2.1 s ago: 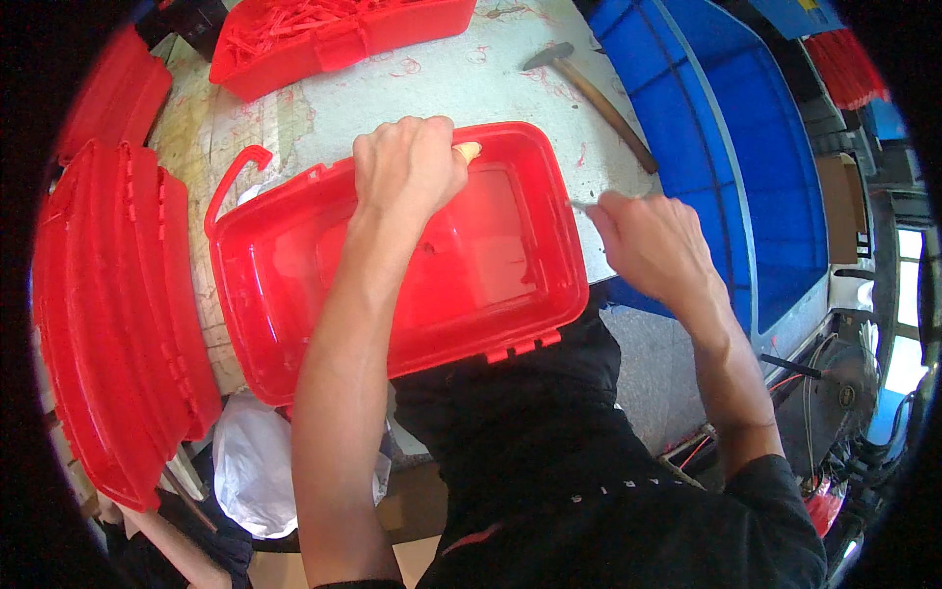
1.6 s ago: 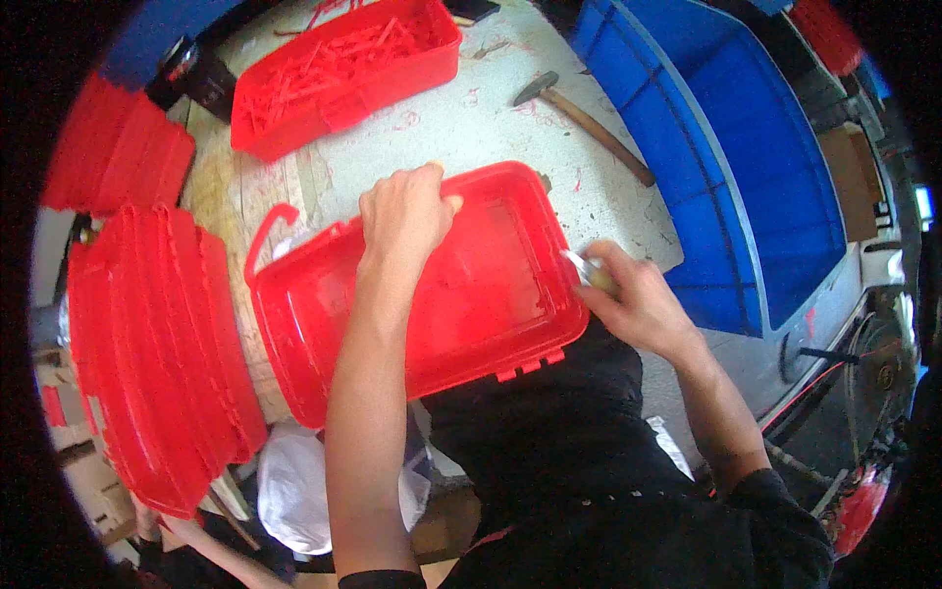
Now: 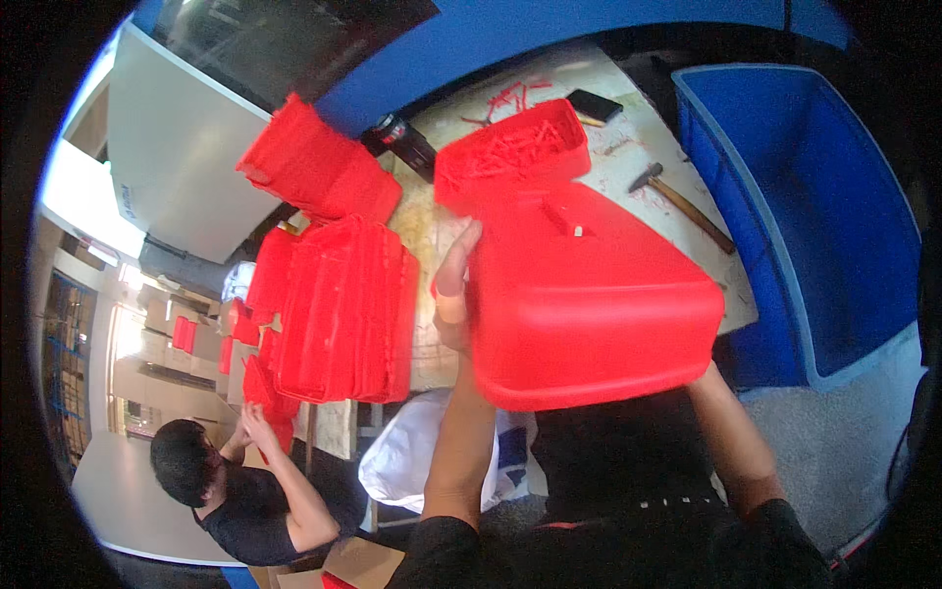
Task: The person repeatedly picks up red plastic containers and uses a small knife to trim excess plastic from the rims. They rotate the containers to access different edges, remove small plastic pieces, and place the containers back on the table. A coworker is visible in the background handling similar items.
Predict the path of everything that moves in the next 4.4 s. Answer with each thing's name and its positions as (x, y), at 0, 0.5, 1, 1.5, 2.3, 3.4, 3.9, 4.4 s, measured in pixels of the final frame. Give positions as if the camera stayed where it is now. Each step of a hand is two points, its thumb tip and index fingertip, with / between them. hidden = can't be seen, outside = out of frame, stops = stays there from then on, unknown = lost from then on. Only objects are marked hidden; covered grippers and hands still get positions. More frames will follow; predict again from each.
red plastic toolbox lid: (586, 294) (539, 271) (524, 275) (530, 274) (538, 315) (507, 332) (530, 298) (489, 311)
left hand: (486, 281)/(472, 242) (441, 288)/(400, 266) (456, 264)/(440, 216) (465, 277)/(450, 227) (461, 297)/(452, 252) (456, 374)/(408, 347) (659, 357)/(662, 324) (527, 324)/(534, 306)
right hand: (638, 311)/(640, 272) (623, 235)/(632, 191) (565, 232)/(574, 201) (568, 157)/(553, 136) (610, 177)/(598, 173) (627, 222)/(630, 200) (657, 265)/(650, 246) (612, 239)/(608, 233)

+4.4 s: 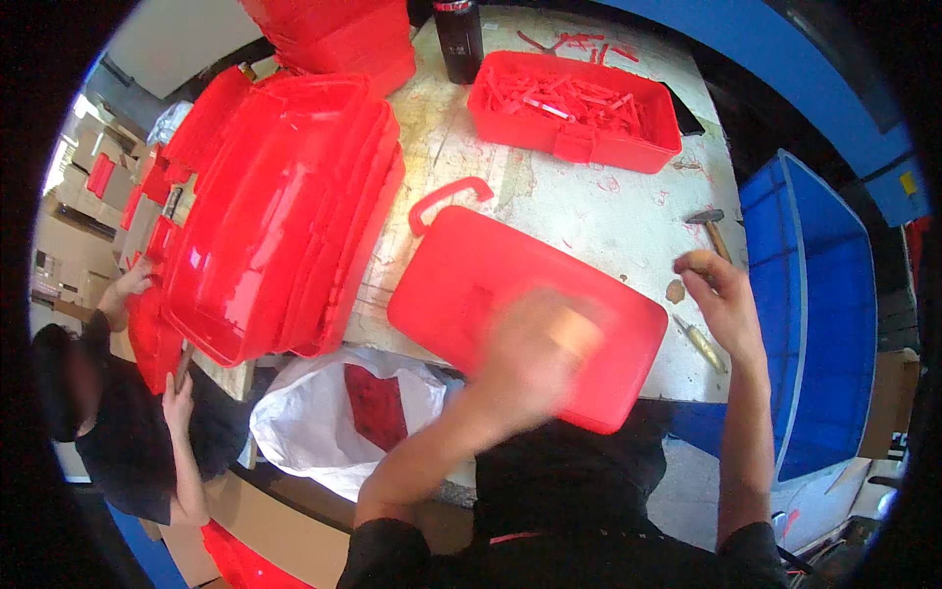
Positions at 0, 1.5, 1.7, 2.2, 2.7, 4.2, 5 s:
red plastic toolbox lid: (523, 302) (586, 308) (586, 315) (586, 315) (584, 314) (568, 311) (584, 336)
red plastic handle: (446, 193) (718, 268) (651, 273) (602, 278) (622, 269) (603, 292) (615, 326)
left hand: (573, 342)/(589, 324) (534, 249)/(508, 234) (563, 177)/(543, 168) (554, 187)/(546, 192) (558, 194)/(548, 197) (566, 224)/(562, 211) (542, 217)/(538, 217)
right hand: (682, 278)/(676, 266) (711, 262)/(695, 259) (642, 270)/(627, 280) (603, 291)/(602, 293) (638, 276)/(627, 287) (613, 301)/(613, 279) (618, 271)/(632, 240)

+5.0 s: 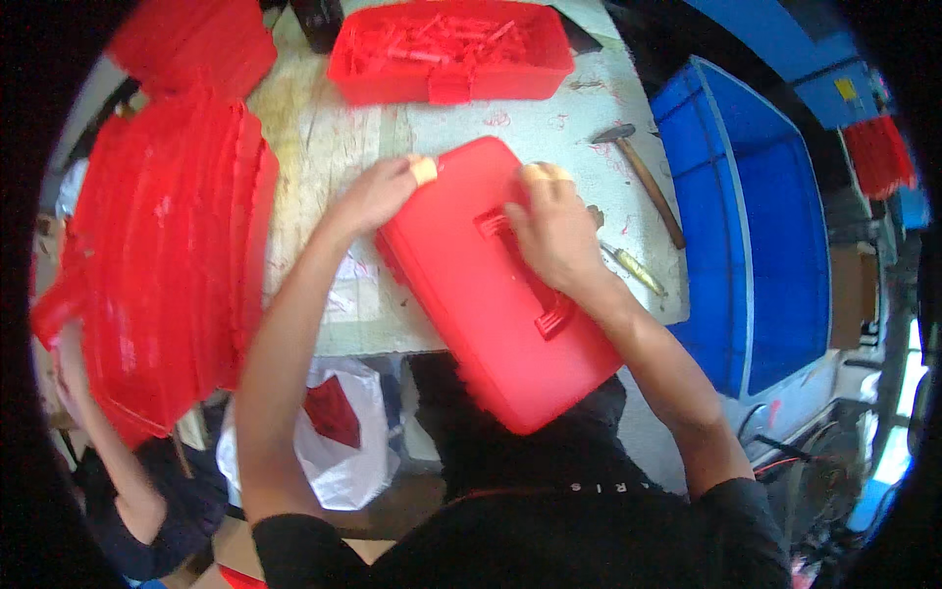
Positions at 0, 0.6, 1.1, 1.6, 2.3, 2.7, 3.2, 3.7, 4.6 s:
red plastic toolbox lid: (500, 287) (495, 401) (459, 452) (453, 345) (454, 352) (446, 350) (451, 351) (449, 352) hidden
small trimming knife: (633, 268) (633, 268) (603, 258) (587, 346) (557, 362) (558, 383) (551, 355) (555, 416) (618, 214)
red plastic handle: (527, 274) (548, 437) (546, 404) (543, 366) (558, 377) (549, 376) (555, 377) (555, 381) hidden
left hand: (427, 172)/(425, 173) (448, 355)/(443, 342) (486, 523)/(474, 503) (449, 392)/(430, 349) (467, 402)/(466, 380) (456, 406)/(445, 363) (461, 404)/(451, 362) (461, 406)/(451, 373) unknown
right hand: (521, 211)/(531, 175) (642, 368)/(645, 345) (614, 267)/(621, 247) (600, 360)/(594, 363) (578, 369)/(581, 375) (578, 390)/(584, 395) (576, 367)/(583, 374) (578, 417)/(587, 419) (622, 327)/(628, 290)

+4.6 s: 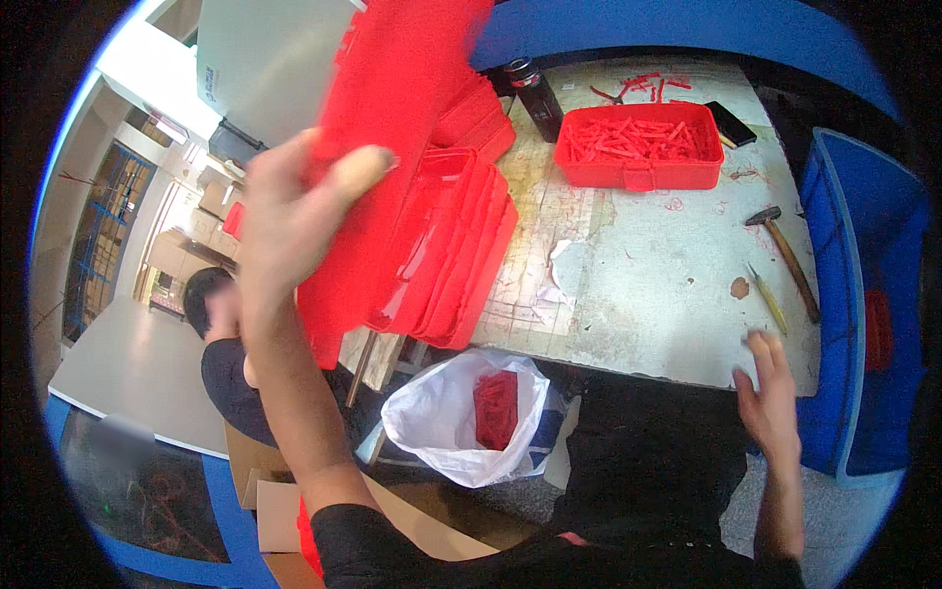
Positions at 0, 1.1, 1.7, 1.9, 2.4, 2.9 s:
red plastic toolbox lid: (386, 147) (401, 219) (395, 234) stops
red plastic toolbox lid: (877, 327) hidden (750, 293) (652, 335) (651, 331) (588, 287)
left hand: (374, 173)/(357, 170) (452, 202)/(439, 180) (550, 229)/(580, 210) (512, 282)/(532, 277) (539, 274)/(556, 279) (460, 286)/(453, 254)
right hand: (745, 378)/(750, 340) (854, 299)/(856, 294) (904, 360)/(897, 332) (770, 333)/(767, 330) (776, 286)/(775, 268) (687, 149)/(690, 151)

